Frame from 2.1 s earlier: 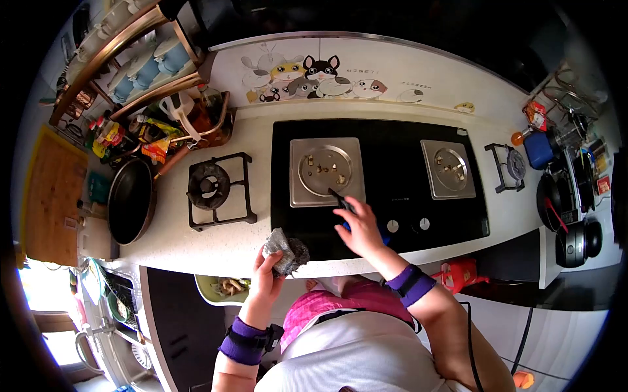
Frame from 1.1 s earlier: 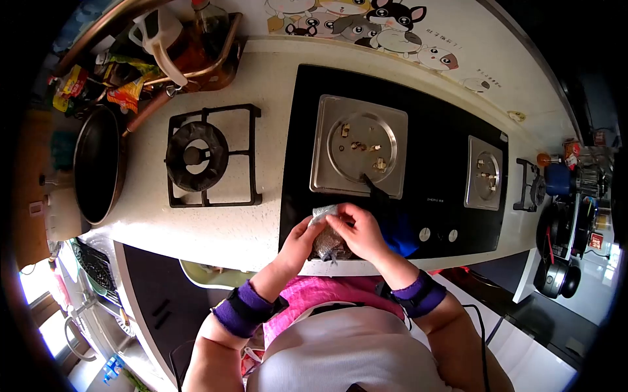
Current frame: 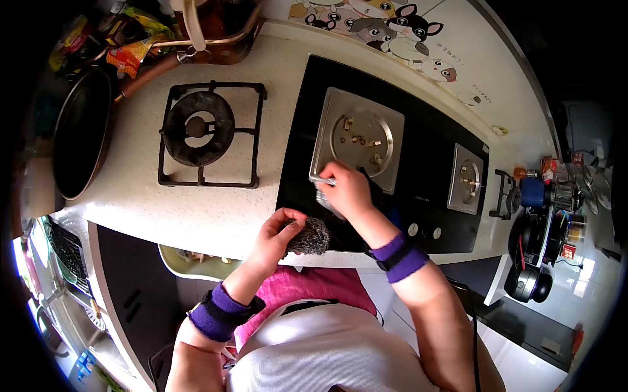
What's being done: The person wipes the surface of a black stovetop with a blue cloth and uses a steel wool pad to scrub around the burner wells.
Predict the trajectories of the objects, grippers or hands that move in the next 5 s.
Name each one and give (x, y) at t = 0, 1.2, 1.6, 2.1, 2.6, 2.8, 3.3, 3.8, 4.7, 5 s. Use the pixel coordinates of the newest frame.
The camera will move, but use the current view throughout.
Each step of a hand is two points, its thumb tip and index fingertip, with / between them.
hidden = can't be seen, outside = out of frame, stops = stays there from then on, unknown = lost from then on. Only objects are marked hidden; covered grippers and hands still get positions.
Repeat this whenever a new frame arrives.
steel wool pad: (308, 236) (375, 185) (339, 194) (337, 191) (322, 183) (324, 184) (323, 185) (320, 183) (331, 185) (332, 186)
silver-grey scouring cloth: (325, 194) (353, 211) (313, 217) stops
left hand: (299, 221)/(304, 221) (340, 216)/(349, 186) (316, 236)/(324, 223) (305, 233)/(310, 222) stops
right hand: (321, 182)/(327, 178) (368, 187)/(371, 168) (332, 204)/(331, 189) (330, 198)/(331, 192) (317, 188)/(316, 181) (318, 187)/(318, 181) (316, 187)/(318, 181) (314, 184)/(315, 178) (324, 186)/(327, 180) (325, 186)/(329, 182)

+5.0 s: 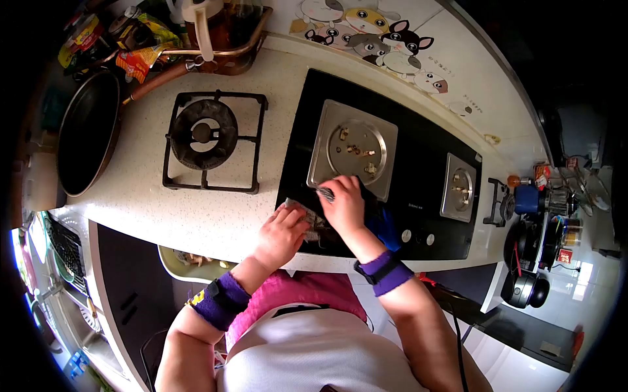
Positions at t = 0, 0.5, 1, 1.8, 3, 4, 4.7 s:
steel wool pad: (328, 193) (324, 190) (310, 179) (353, 201) (347, 171) (354, 156) (351, 160)
left hand: (302, 236)/(307, 227) (303, 235)/(307, 226) (303, 236)/(308, 226) (305, 222)/(312, 181) (305, 217)/(315, 184) stops
right hand: (322, 193)/(325, 189) (319, 191)/(321, 185) (306, 182)/(309, 177) (345, 204)/(352, 193) (348, 179)/(355, 162) (355, 168)/(363, 152) (349, 170)/(360, 152)

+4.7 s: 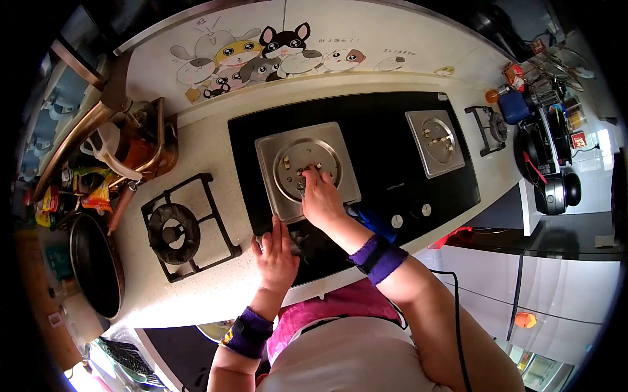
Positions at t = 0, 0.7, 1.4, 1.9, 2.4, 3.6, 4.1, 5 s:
steel wool pad: (303, 183) (284, 182) (287, 222) (285, 204) (281, 176) (280, 170) (283, 172) (264, 178)
left hand: (290, 256)/(282, 222) (290, 255)/(282, 224) (288, 255)/(280, 234) (281, 203)/(282, 186) (289, 180)/(289, 175) (279, 185)/(278, 180) (286, 183)/(283, 177) (272, 176)/(267, 174)
right hand: (307, 193)/(307, 172) (285, 193)/(292, 170) (287, 232)/(284, 202) (292, 224)/(297, 198) (309, 219)/(307, 198) (341, 213)/(338, 202) stops

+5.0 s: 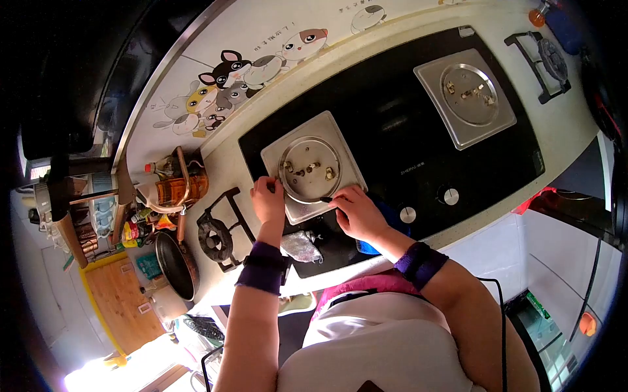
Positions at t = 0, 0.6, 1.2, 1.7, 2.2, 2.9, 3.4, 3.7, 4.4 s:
steel wool pad: (271, 186) (284, 181) (287, 188) (301, 201) (296, 199) (289, 195) (287, 196) (289, 191) (292, 192)
left hand: (278, 183)/(273, 182) (293, 187)/(294, 180) (293, 190)/(289, 187) (298, 205)/(293, 186) (294, 203)/(290, 181) (293, 203)/(292, 178) (293, 203)/(292, 180) (293, 202)/(291, 180) (298, 199)/(288, 178)
right hand: (339, 212)/(335, 205) (339, 211)/(335, 205) (339, 211)/(334, 204) (312, 203)/(301, 183) (320, 197)/(300, 180) (324, 221)/(315, 205) (340, 227)/(333, 220) stops

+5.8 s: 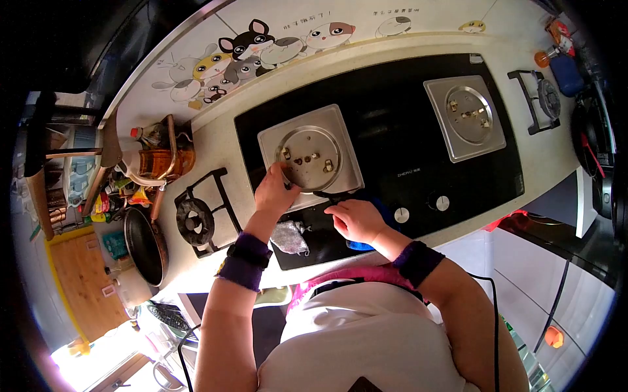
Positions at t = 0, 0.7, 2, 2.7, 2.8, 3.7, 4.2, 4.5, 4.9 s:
steel wool pad: (287, 183) (292, 185) (299, 198) (286, 203) (286, 203) (282, 194) (284, 201) (286, 204) (287, 196)
left hand: (294, 186)/(283, 165) (296, 188)/(285, 168) (302, 199)/(289, 173) (286, 186)/(289, 167) (285, 185)/(288, 167) (283, 182)/(284, 170) (285, 181)/(289, 168) (287, 178)/(290, 168) (291, 169)/(290, 166)

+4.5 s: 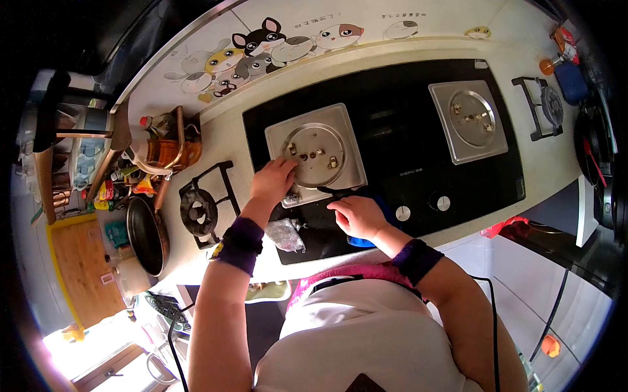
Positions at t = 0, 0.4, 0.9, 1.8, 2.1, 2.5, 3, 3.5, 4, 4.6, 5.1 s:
steel wool pad: (289, 198) (291, 191) (285, 197) (296, 184) (297, 186) (294, 178) (292, 175) (291, 175) (287, 174) hidden hidden
left hand: (292, 173)/(295, 163) (296, 164)/(295, 161) (285, 169)/(285, 164) (291, 184)/(289, 180) (289, 197)/(287, 184) (285, 198)/(286, 183) (288, 198)/(290, 185) (291, 201)/(289, 190) (285, 200)/(283, 188) (280, 203)/(270, 183) (276, 207)/(268, 190)
right hand: (338, 215)/(334, 208) (338, 215)/(334, 207) (339, 215)/(334, 207) (298, 191)/(298, 168) (297, 192)/(295, 168) (294, 188)/(294, 166) (295, 188)/(294, 168) (295, 190)/(290, 171) (290, 189)/(288, 168) (281, 177)/(289, 151) (280, 174)/(289, 147)

